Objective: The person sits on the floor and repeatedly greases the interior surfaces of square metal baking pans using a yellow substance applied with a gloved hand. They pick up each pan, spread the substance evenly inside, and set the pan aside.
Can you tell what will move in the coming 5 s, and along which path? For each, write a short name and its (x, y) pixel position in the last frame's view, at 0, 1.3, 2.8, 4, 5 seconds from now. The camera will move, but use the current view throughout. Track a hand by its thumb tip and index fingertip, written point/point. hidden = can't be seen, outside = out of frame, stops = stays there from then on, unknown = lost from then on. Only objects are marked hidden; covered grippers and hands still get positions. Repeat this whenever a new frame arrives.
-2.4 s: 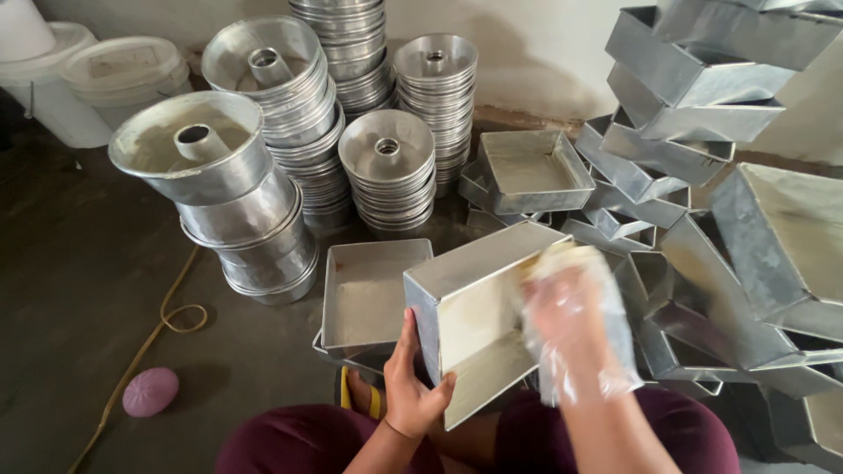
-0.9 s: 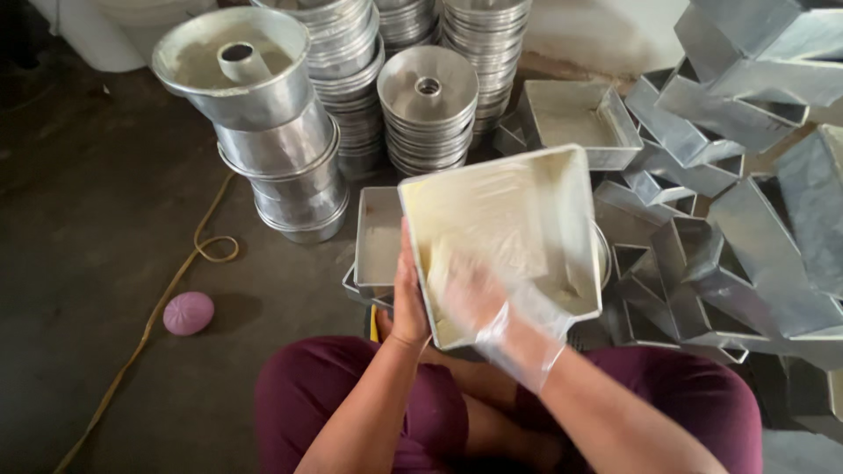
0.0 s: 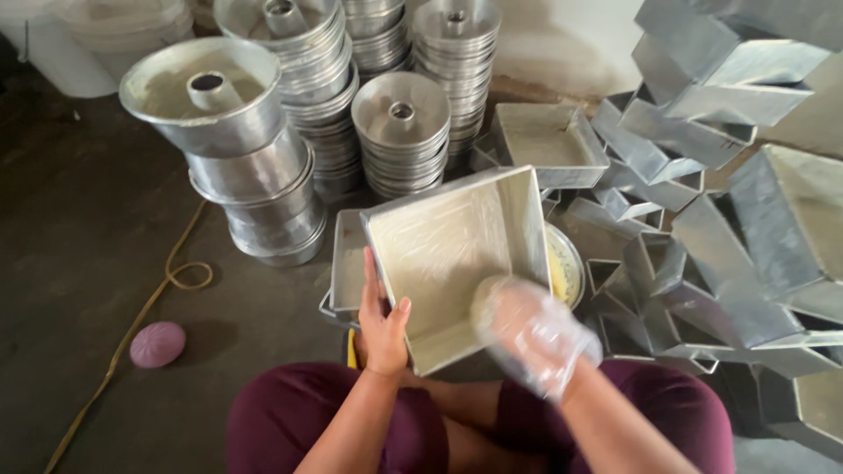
square metal baking pan: (458, 263) (569, 111) (574, 98) (566, 106) (548, 120)
square metal baking pan: (350, 263) (350, 263) (350, 263) (350, 263) (391, 264)
yellow greasing wad: (493, 303) (627, 171) (621, 181) (610, 184) (504, 239)
left hand: (408, 299)/(369, 253) (540, 116)/(495, 121) (561, 101)/(510, 108) (537, 132)/(522, 127) (348, 261)/(327, 260)
right hand: (485, 316)/(486, 310) (618, 185)/(613, 182) (616, 193)/(612, 190) (615, 190)/(611, 187) (505, 240)/(496, 238)

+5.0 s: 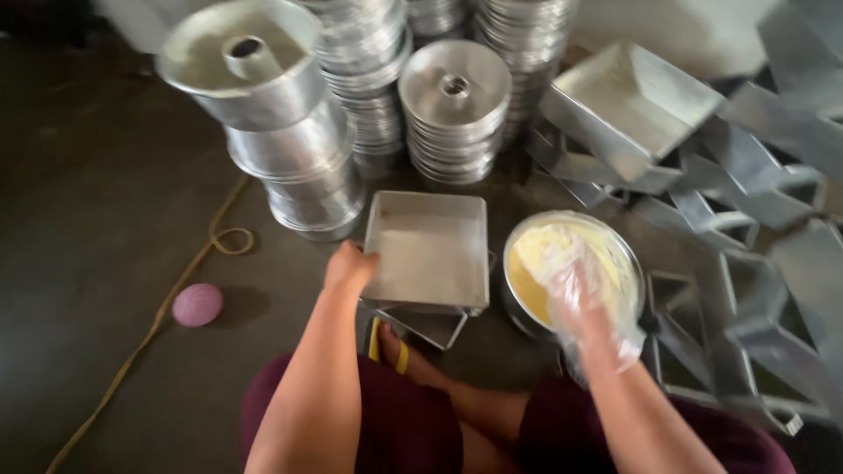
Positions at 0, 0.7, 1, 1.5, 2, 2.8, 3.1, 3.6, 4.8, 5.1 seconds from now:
square metal baking pan: (427, 252) (433, 231) (440, 227) (491, 303) (515, 326) (511, 327) (512, 318) (504, 316) (501, 304) (517, 324)
yellow greasing wad: (553, 250) (538, 274) (565, 276) (503, 249) (527, 255) (467, 269) (477, 299) (531, 261) (515, 282) (468, 276)
left hand: (378, 251)/(357, 246) (375, 232)/(364, 219) (375, 242)/(360, 209) (424, 312)/(396, 258) (453, 334)/(423, 263) (450, 326)/(425, 264) (452, 316)/(423, 259) (446, 320)/(420, 260) (435, 297)/(417, 255) (449, 312)/(436, 270)
right hand: (553, 253)/(543, 247) (523, 270)/(528, 270) (549, 263)/(550, 263) (521, 271)/(494, 259) (533, 280)/(512, 265) (466, 321)/(466, 315) (456, 324)/(463, 306) (528, 273)/(517, 257) (536, 276)/(523, 262) (455, 331)/(453, 288)

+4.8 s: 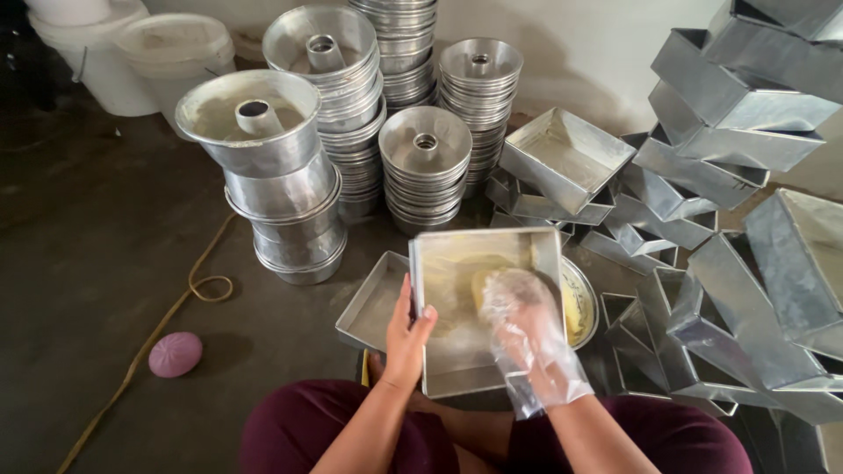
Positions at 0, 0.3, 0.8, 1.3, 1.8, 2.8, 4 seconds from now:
square metal baking pan: (487, 311) (501, 330) (495, 317) (503, 324) (505, 322) (493, 303) (464, 285)
yellow greasing wad: (498, 290) (460, 285) (468, 267) (458, 275) (450, 269) (476, 261) (477, 325)
left hand: (432, 308)/(411, 276) (443, 323)/(427, 291) (433, 319)/(419, 281) (434, 323)/(429, 281) (430, 318)/(427, 283) (433, 317)/(415, 273) (412, 312)/(387, 274)
right hand: (515, 282)/(502, 274) (453, 332)/(447, 298) (455, 320)/(441, 293) (461, 310)/(448, 282) (454, 315)/(440, 282) (463, 299)/(455, 280) (468, 336)/(470, 337)

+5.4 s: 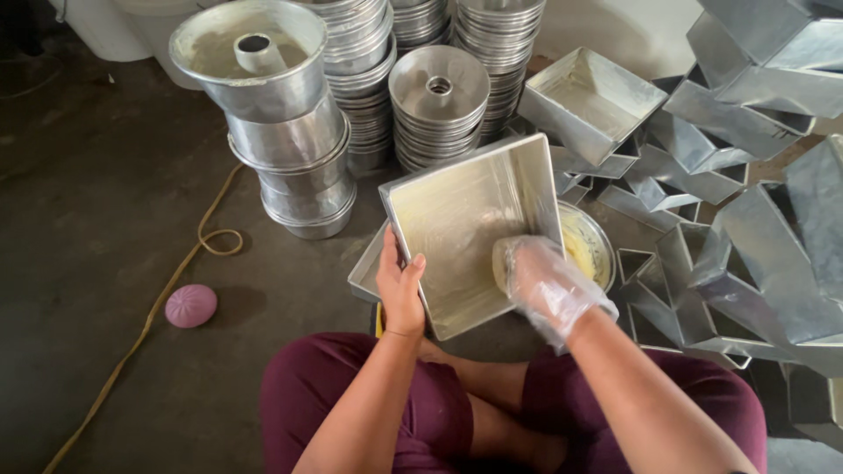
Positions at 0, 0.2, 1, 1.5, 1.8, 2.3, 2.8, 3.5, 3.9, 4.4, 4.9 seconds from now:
square metal baking pan: (474, 233) (493, 247) (491, 249) (490, 241) (488, 241) (504, 252) (491, 245) (488, 245) (494, 248) (480, 230) (448, 223)
yellow greasing wad: (512, 262) (462, 294) (512, 226) (479, 268) (459, 289) (449, 248) (439, 255) (428, 265) (431, 244) (430, 259) (511, 250)
left hand: (419, 258)/(395, 224) (431, 259)/(411, 229) (433, 264)/(417, 227) (429, 262)/(412, 225) (428, 256)/(408, 225) (424, 260)/(430, 228) (411, 251)/(419, 224) (397, 251)/(421, 240) (401, 247)/(431, 236) (388, 250)/(417, 231) (416, 259)/(361, 223)
right hand: (513, 272)/(517, 269) (464, 309)/(469, 309) (510, 252)/(515, 249) (494, 286)/(497, 288) (481, 287)/(480, 279) (449, 273)/(442, 241) (438, 277)/(432, 267) (432, 314)/(429, 307) (428, 287)/(425, 280) (425, 288)/(420, 282) (511, 272)/(511, 271)

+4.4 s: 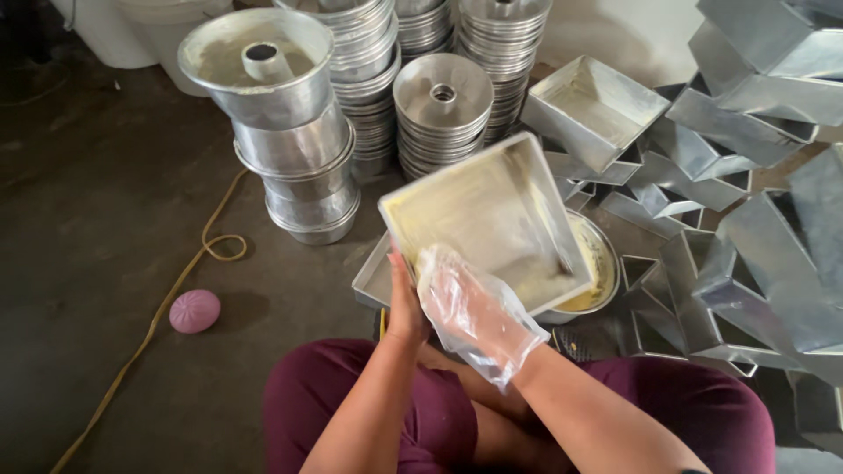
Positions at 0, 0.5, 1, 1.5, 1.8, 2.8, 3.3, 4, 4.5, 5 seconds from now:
square metal baking pan: (485, 237) (454, 230) (454, 234) (469, 247) (462, 247) (454, 243) (467, 238) (467, 236) (484, 248) (479, 249)
yellow greasing wad: (436, 266) (516, 257) (484, 276) (517, 184) (516, 265) (476, 283) (501, 259) (506, 240) (462, 305) (479, 303)
left hand: (393, 256)/(422, 238) (422, 266)/(367, 229) (424, 267)/(370, 225) (430, 264)/(389, 210) (427, 264)/(387, 214) (413, 267)/(369, 226) (423, 262)/(385, 215) (420, 260)/(386, 214) (436, 271)/(397, 225) (437, 268)/(394, 230)
right hand: (431, 294)/(426, 288) (517, 279)/(516, 278) (477, 284)/(471, 282) (519, 201)/(515, 192) (531, 279)/(526, 272) (496, 274)/(485, 267) (497, 268)/(496, 267) (505, 257)/(501, 252) (475, 322)/(468, 314) (473, 318)/(475, 312)

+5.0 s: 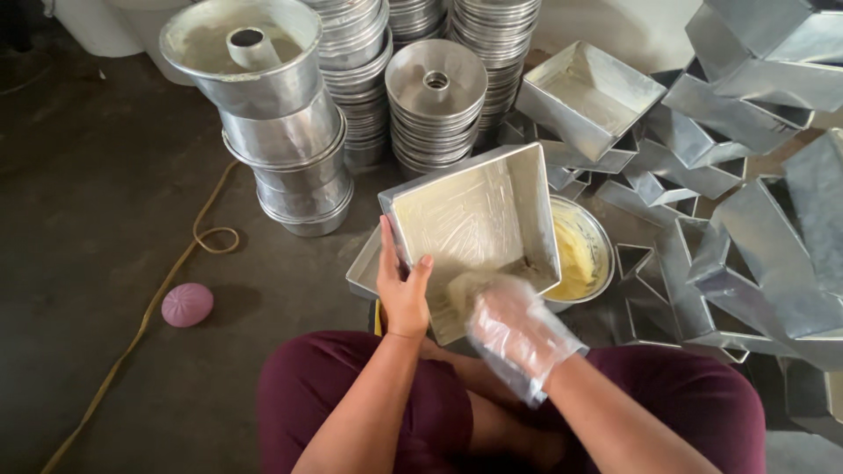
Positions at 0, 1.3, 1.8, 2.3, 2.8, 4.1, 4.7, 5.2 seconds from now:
square metal baking pan: (472, 240) (509, 247) (514, 247) (502, 247) (513, 255) (496, 253) (495, 259) (501, 249)
yellow greasing wad: (472, 294) (528, 214) (596, 196) (470, 216) (488, 216) (530, 255) (520, 212) (547, 235)
left hand: (429, 258)/(386, 220) (466, 284)/(427, 227) (462, 285)/(427, 226) (451, 273)/(417, 220) (447, 271)/(430, 224) (453, 271)/(419, 216) (449, 272)/(418, 218) (456, 254)/(424, 212)
right hand: (466, 309)/(468, 303) (540, 225)/(532, 217) (596, 191)/(582, 182) (513, 226)/(499, 218) (517, 234)/(499, 212) (522, 261)/(529, 259) (511, 237)/(507, 212) (560, 257)/(554, 252)

